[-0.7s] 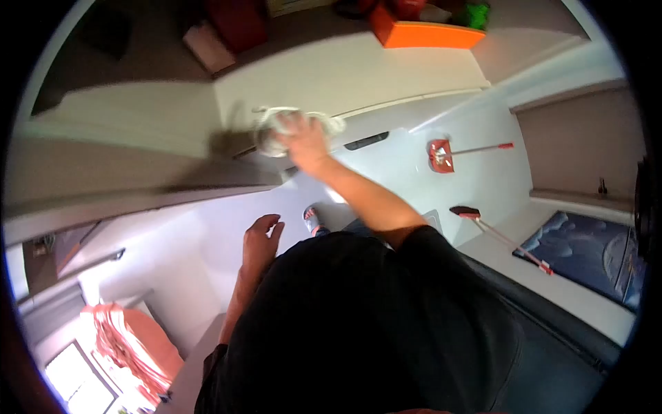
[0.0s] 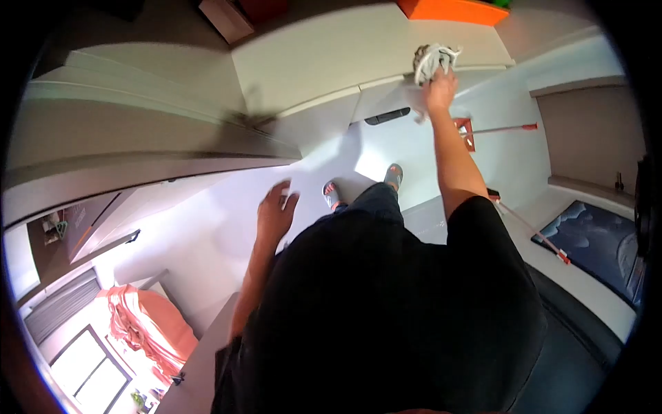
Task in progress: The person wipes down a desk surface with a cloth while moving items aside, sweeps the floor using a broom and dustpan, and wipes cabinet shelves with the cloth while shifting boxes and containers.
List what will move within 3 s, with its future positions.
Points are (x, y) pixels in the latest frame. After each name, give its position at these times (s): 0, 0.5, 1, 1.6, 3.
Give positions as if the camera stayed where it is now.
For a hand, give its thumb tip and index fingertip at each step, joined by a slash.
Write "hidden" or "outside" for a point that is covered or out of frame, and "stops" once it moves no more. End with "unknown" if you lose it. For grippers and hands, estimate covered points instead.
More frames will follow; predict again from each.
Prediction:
white cleaning cloth: (433, 65) (462, 205) (438, 114) (500, 43) (323, 63)
left hand: (296, 195)/(288, 182) (341, 111)/(341, 113) (394, 97)/(389, 83) (373, 83)/(379, 44) (351, 80)/(342, 76)
right hand: (429, 82)/(434, 64) (468, 209)/(477, 201) (442, 113)/(444, 103) (499, 48)/(498, 41) (421, 131)/(417, 107)

